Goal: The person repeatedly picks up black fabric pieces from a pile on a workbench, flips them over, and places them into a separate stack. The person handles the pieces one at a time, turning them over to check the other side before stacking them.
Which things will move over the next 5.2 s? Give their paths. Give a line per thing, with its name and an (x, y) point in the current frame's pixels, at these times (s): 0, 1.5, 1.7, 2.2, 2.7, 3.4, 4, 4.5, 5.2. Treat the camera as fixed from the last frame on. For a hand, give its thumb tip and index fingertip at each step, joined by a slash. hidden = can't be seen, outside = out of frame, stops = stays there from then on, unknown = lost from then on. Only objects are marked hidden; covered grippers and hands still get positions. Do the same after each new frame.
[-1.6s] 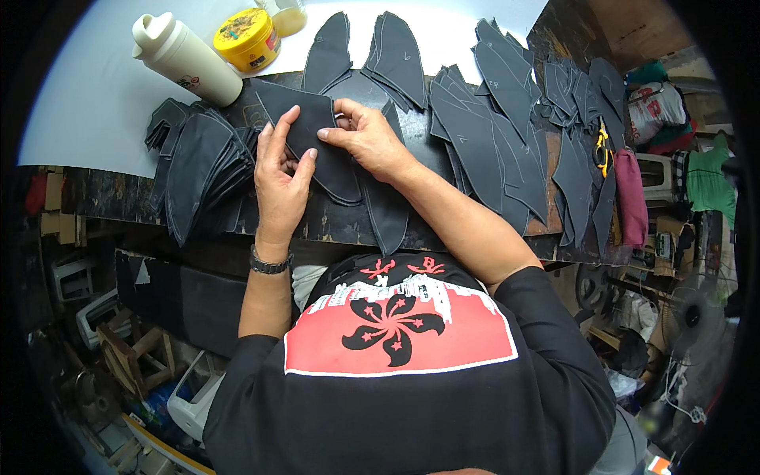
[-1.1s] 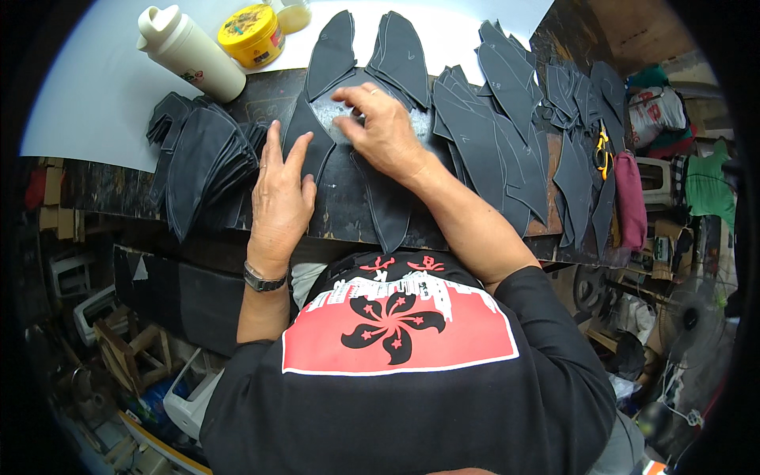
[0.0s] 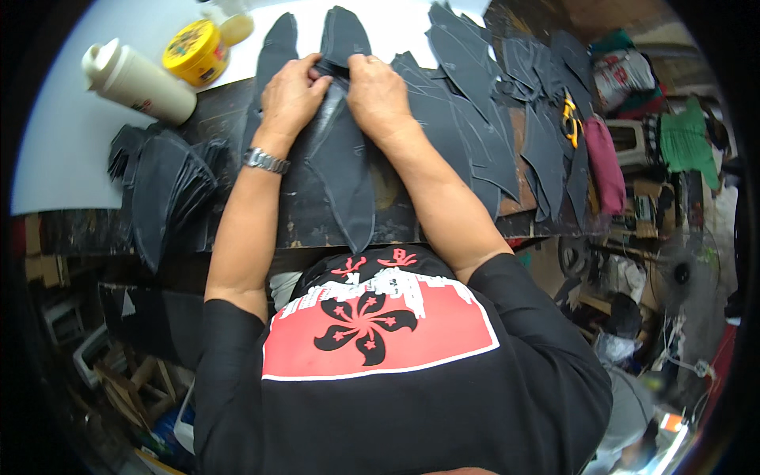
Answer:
stack of black fabric pieces: (343, 50) (339, 68) (354, 54) (330, 115) (276, 159) (258, 174) (246, 153) stops
thin stack of black fabric pieces: (344, 178) (344, 178) (344, 178) (344, 178) (344, 178) (344, 178) (349, 183) (335, 142) (281, 67)
left hand: (327, 79)/(319, 58) (312, 46)/(316, 12) (326, 91)/(287, 38) (314, 162)/(299, 113) (243, 130)/(236, 112) (254, 118)/(254, 83) (338, 150)/(330, 97) (322, 146)/(311, 126) (284, 186)/(293, 152)
right hand: (355, 78)/(356, 72) (373, 20)/(347, 20) (374, 20)/(353, 17) (383, 62)/(336, 60) (328, 199)/(315, 181) (265, 221)/(271, 236) (358, 169)/(357, 130) (348, 162)/(339, 130) (264, 52)/(273, 52)

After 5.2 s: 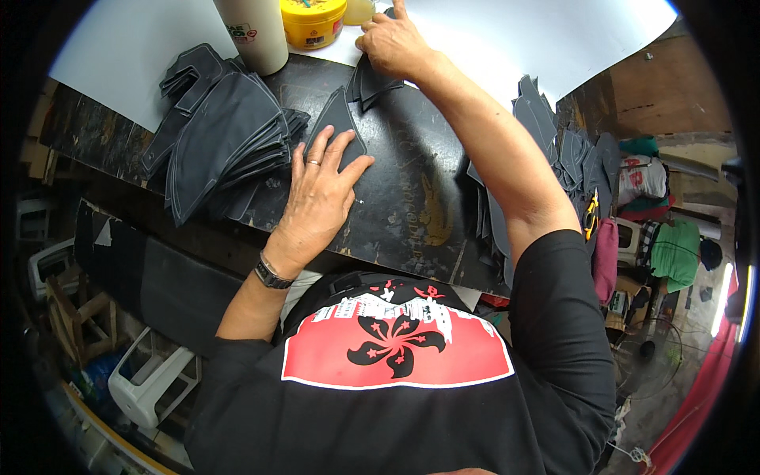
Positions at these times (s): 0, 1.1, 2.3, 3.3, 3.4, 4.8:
thin stack of black fabric pieces: (378, 69) (384, 48) stops
large bunch of black fabric pieces: (487, 208) (487, 208) (524, 200) (466, 206) (458, 199) (410, 206)
black fabric piece: hidden hidden hidden (455, 214) (448, 208) (450, 111)
left hand: (344, 187)/(369, 160) (344, 157)/(370, 120) (502, 184)/(492, 173) (409, 142)/(464, 137) (413, 138)/(459, 136) (369, 163)/(409, 156)
right hand: (366, 46)/(373, 51) (459, 132)/(468, 116) (529, 211)/(547, 198) (445, 212)/(452, 171) (441, 209)/(453, 169) (450, 86)/(438, 82)

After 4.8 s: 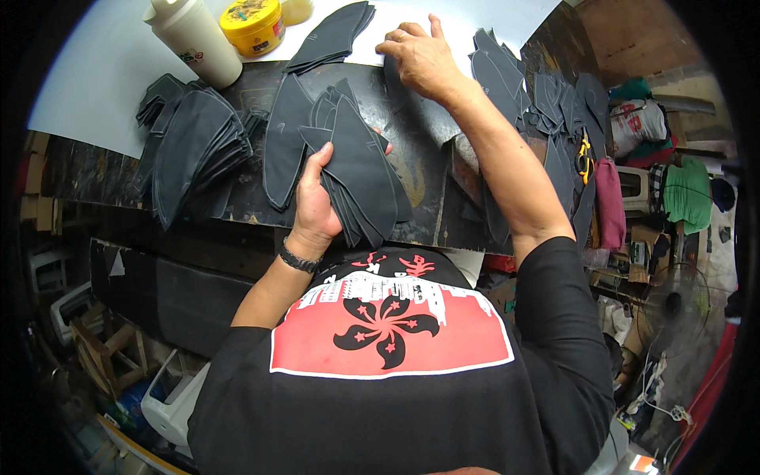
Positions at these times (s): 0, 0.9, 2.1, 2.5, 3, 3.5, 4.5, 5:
large bunch of black fabric pieces: (354, 166) (343, 159) (337, 159) (296, 161) (312, 171) (325, 180) (329, 176) (320, 169)
black fabric piece: (400, 77) (390, 55) (390, 55) (390, 55) (390, 55) (404, 47) (406, 53) hidden
black fabric piece: (362, 166) (368, 162) (396, 139) (390, 164) (385, 160) stops
black fabric piece: hidden hidden (335, 162) (300, 166) (314, 184) (321, 192) (412, 75) (391, 68)
left hand: (327, 142)/(368, 129) (339, 151)/(345, 133) (330, 150)/(346, 132) (285, 157)/(302, 126) (303, 169)/(323, 143) (300, 166)/(347, 148) (297, 160)/(343, 140) (291, 157)/(329, 135)
right hand: (398, 55)/(387, 54) (372, 128)/(373, 117) (415, 106)/(414, 99) (404, 139)/(402, 114) (406, 109)/(408, 88) (397, 66)/(396, 52) (438, 51)/(435, 50) (366, 106)/(374, 97)

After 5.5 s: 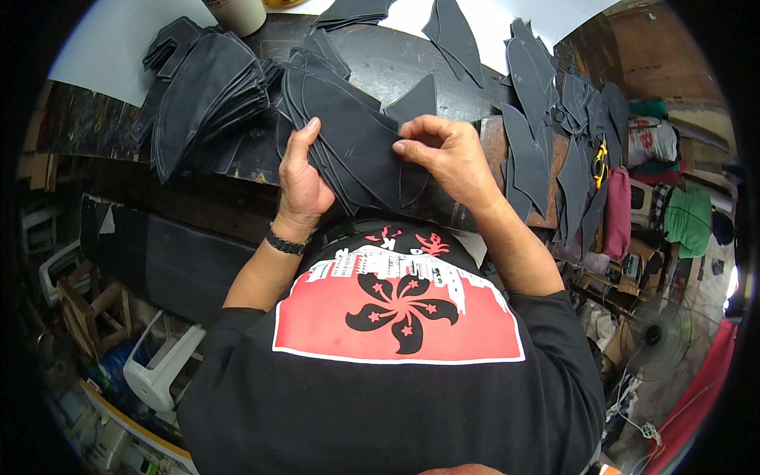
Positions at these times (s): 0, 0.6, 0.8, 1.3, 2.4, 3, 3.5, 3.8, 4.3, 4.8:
black fabric piece: (356, 142) (426, 152) (418, 160) (418, 160) hidden hidden hidden hidden hidden hidden
black fabric piece: hidden (346, 132) (346, 127) (345, 124) (417, 138) stops
black fabric piece: hidden hidden hidden hidden (342, 129) (351, 131) (352, 128) (433, 48) (456, 26) (455, 26)
left hand: (307, 119)/(336, 100) (306, 119)/(335, 105) (305, 117)/(334, 100) (303, 120)/(330, 100) (295, 120)/(330, 99) (303, 119)/(335, 103) (317, 121)/(334, 114) (322, 118)/(352, 98) (322, 115)/(356, 93) (322, 114)/(356, 92)
right hand: (395, 148)/(401, 144) (432, 104)/(424, 99) (407, 113)/(408, 102) (399, 120)/(402, 120) (430, 72)/(418, 59) (412, 98)/(414, 82) (388, 115)/(391, 107) (471, 55)/(464, 45) (442, 30)/(426, 14) (458, 26)/(484, 7)

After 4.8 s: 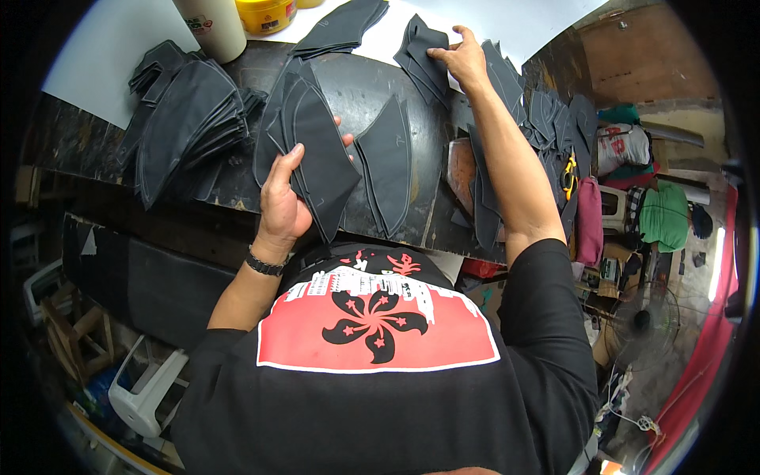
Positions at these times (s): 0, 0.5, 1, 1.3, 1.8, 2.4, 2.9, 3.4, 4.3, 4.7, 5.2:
black fabric piece: (425, 52) (422, 50) (412, 47) (397, 50) (397, 50) (397, 50) (397, 50) (397, 50) (397, 50) (416, 37) (428, 49)
black fabric piece: hidden hidden hidden (324, 163) (325, 155) (353, 135) (386, 159) (378, 161) (357, 110) stops
left hand: (298, 143)/(330, 121) (299, 142)/(333, 122) (291, 142)/(335, 120) (304, 147)/(329, 121) (304, 148)/(312, 124) (303, 147)/(309, 127) (299, 143)/(323, 118) (292, 145)/(320, 117) (283, 145)/(318, 117) (287, 143)/(320, 117) (293, 145)/(306, 126)
right hand: (428, 51)/(454, 30) (438, 50)/(440, 35) (409, 77)/(418, 50) (376, 89)/(388, 81) (361, 159)/(374, 162) (395, 132)/(384, 112) (416, 146)/(408, 144) (393, 132)/(373, 123) (364, 95)/(348, 82) (404, 62)/(395, 45) (358, 132)/(370, 136)

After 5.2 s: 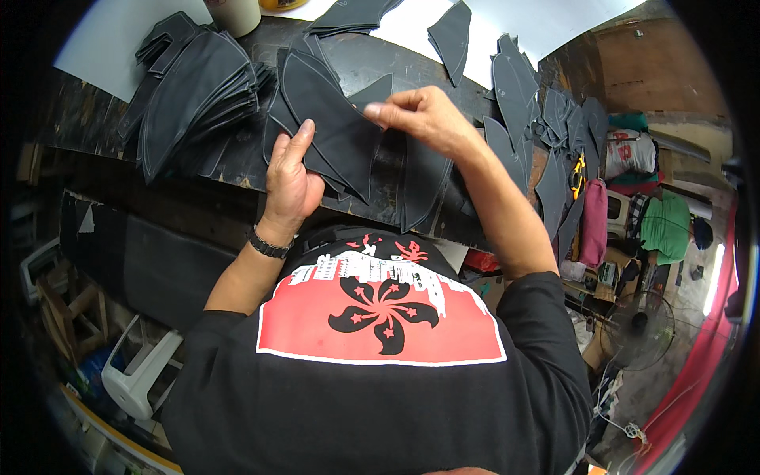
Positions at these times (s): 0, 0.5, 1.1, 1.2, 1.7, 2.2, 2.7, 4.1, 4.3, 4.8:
large bunch of black fabric pieces: (324, 128) (312, 124) (321, 119) (323, 119) (323, 116) (326, 116) (325, 128) (336, 118) stops
black fabric piece: (335, 122) (391, 117) stops
black fabric piece: hidden (321, 132) (338, 123) (341, 123) (490, 63) (463, 41) stops
black fabric piece: hidden hidden hidden hidden (323, 111) (329, 111) (335, 112) (457, 75) (452, 98) (436, 93)
left hand: (304, 124)/(319, 104) (286, 129)/(319, 100) (312, 127)/(320, 106) (313, 127)/(323, 106) (304, 115)/(333, 94) (300, 111)/(341, 97) (303, 119)/(329, 101) (331, 134)/(337, 93) (328, 132)/(336, 93) (326, 130)/(337, 93)
right hand: (372, 115)/(384, 119) (409, 83)/(399, 79) (351, 113)/(353, 99) (354, 111)/(355, 98) (496, 56)/(500, 52) (429, 49)/(429, 34) (345, 106)/(353, 86) (484, 73)/(472, 72) (461, 108)/(466, 92) (460, 114)/(451, 83)

